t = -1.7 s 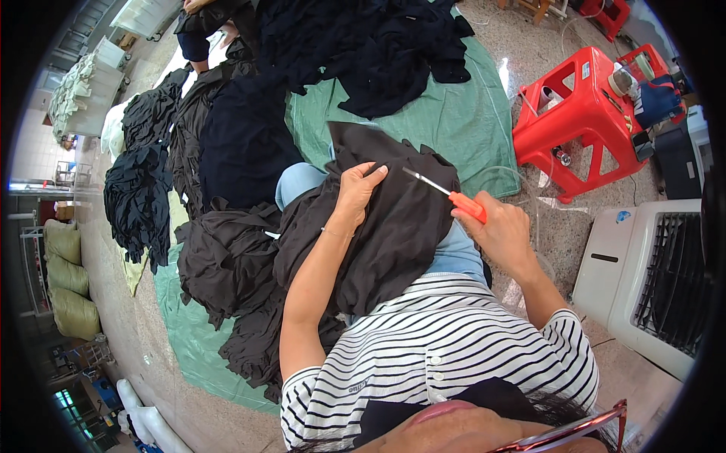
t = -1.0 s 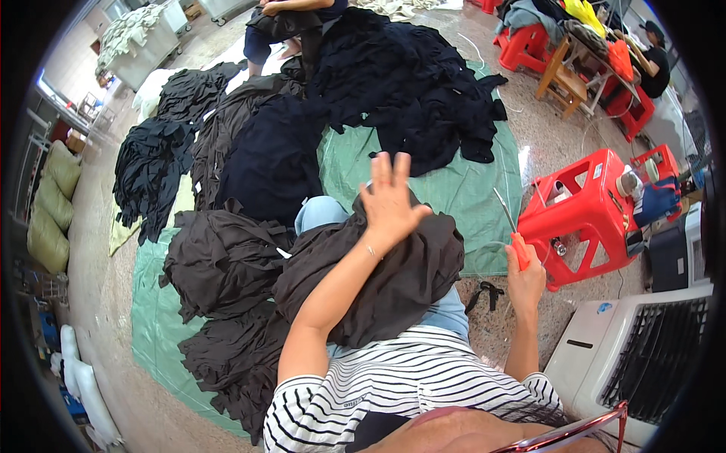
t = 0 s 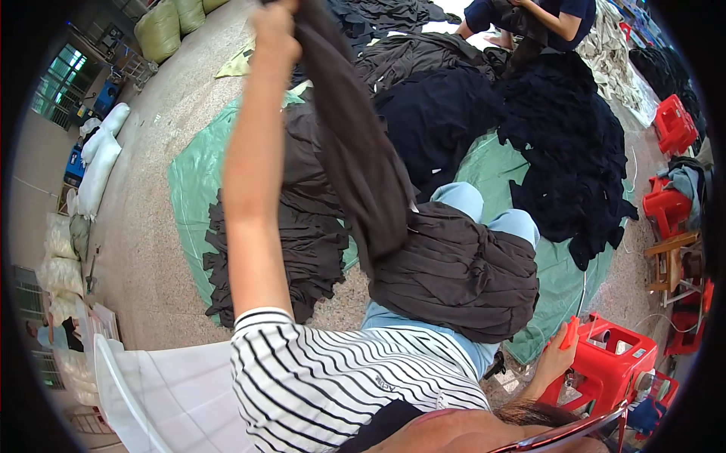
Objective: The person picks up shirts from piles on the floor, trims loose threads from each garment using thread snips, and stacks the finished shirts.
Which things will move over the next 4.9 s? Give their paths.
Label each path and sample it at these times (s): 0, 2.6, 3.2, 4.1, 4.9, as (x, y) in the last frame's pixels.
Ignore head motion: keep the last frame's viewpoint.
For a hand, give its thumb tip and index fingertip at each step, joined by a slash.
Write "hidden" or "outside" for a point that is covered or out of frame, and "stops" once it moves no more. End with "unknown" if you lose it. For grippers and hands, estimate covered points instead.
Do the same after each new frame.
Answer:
orange-handled thread snips: (572, 326) (581, 265) (527, 327) (512, 325) (530, 323)
dark brown shirt: (357, 147) (356, 163) stops
dark brown shirt: (454, 272) (463, 261) (458, 251) (459, 250) (454, 263)
left hand: outside (432, 214)/(437, 204) (498, 285)/(501, 269) (499, 264)/(503, 262) (520, 259)/(521, 257)
right hand: (567, 325)/(567, 328) (569, 276)/(594, 260) (518, 336)/(535, 327) (504, 334)/(515, 342) (523, 330)/(530, 341)

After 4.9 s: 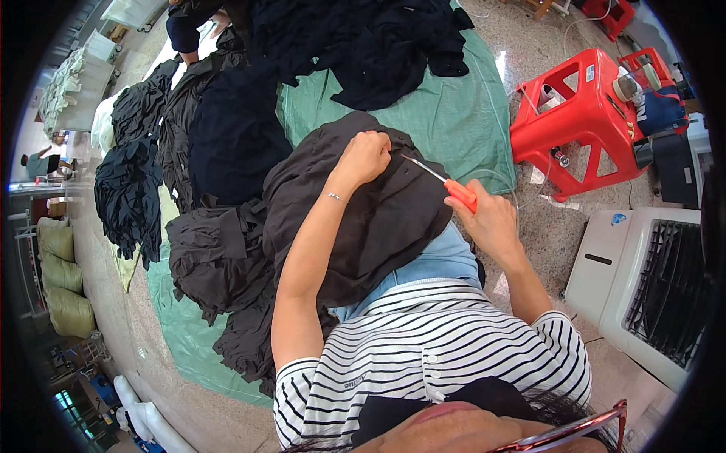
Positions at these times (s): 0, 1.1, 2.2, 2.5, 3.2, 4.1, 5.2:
orange-handled thread snips: (449, 186) (447, 210) (475, 189) (462, 194) (495, 174) (506, 153) (445, 122)
dark brown shirt: (357, 210) (359, 210) (364, 208) (363, 208) (363, 203) (219, 236) (218, 259)
left hand: (384, 150)/(385, 147) (397, 173)/(384, 169) (401, 153)/(399, 159) (398, 148)/(395, 154) (384, 121)/(379, 118) (88, 276)/(84, 267) (381, 240)/(353, 213)
right hand: (449, 201)/(470, 196) (449, 224)/(468, 215) (471, 202)/(489, 200) (461, 209)/(481, 206) (490, 185)/(504, 188) (497, 161)/(505, 158) (434, 140)/(440, 126)

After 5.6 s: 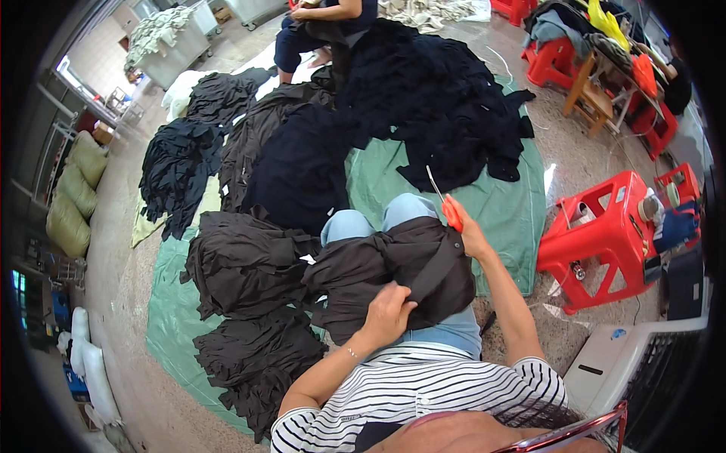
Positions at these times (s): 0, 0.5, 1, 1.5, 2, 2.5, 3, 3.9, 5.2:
orange-handled thread snips: (448, 207) (448, 211) (546, 182) (444, 216) (455, 254) (451, 259) (452, 248) (456, 230) (478, 269)
dark brown shirt: (408, 277) (420, 276) (449, 276) (384, 274) (394, 285) (399, 288) (399, 283) (405, 279) (397, 284)
left hand: (415, 302)/(410, 293) (388, 307)/(387, 299) (402, 330)/(392, 305) (339, 310)/(329, 300) (385, 236)/(385, 229) (401, 243)/(399, 237) (400, 225)/(399, 220) (400, 216)/(399, 212) (434, 235)/(434, 232)
right hand: (449, 229)/(452, 195) (458, 220)/(451, 201) (542, 189)/(553, 168) (446, 232)/(450, 202) (451, 268)/(460, 251) (452, 274)/(472, 268) (452, 260)/(473, 258) (454, 241)/(474, 243) (475, 281)/(494, 283)

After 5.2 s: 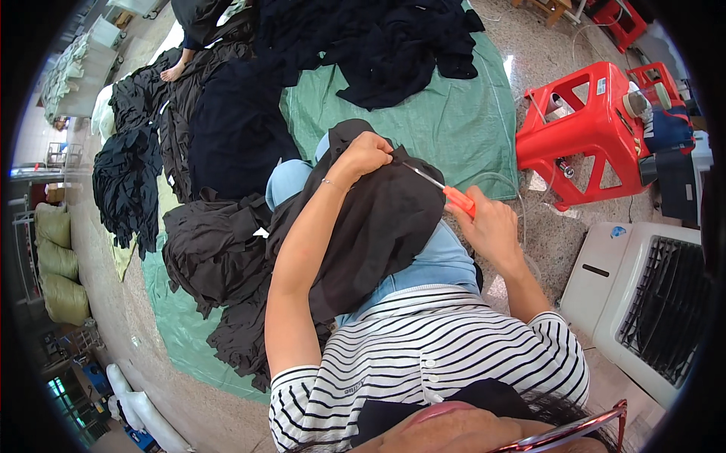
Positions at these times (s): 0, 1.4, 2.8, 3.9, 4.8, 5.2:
orange-handled thread snips: (449, 193) (506, 163) (445, 143) (435, 116) (458, 157) (455, 179)
dark brown shirt: (369, 221) (378, 206) (217, 245) stops
dark brown shirt: hidden hidden (364, 204) (362, 210) (339, 197) (339, 199)
left hand: (391, 161)/(390, 157) (373, 159)/(369, 146) (315, 259)/(299, 242) (303, 251)/(295, 244) (314, 297)/(309, 295) (360, 174)/(359, 166)
right hand: (449, 207)/(472, 204) (501, 171)/(509, 169) (433, 154)/(439, 144) (430, 139)/(426, 115) (453, 175)/(458, 142) (453, 199)/(464, 163)

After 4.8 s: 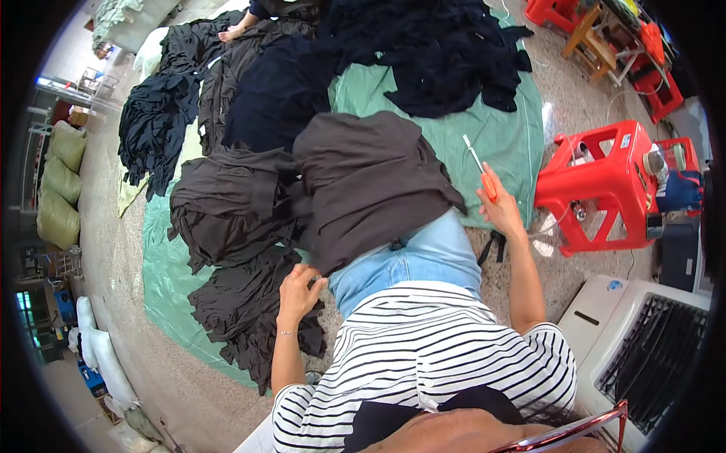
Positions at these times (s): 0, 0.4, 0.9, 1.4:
orange-handled thread snips: (485, 178) (480, 195) (476, 197) (456, 193)
left hand: (318, 276)/(314, 273) (398, 166)/(399, 158) (413, 155)/(414, 147) (403, 156)/(405, 150)
right hand: (478, 192)/(488, 164) (474, 212)/(491, 183) (472, 211)/(484, 206) (454, 205)/(472, 206)

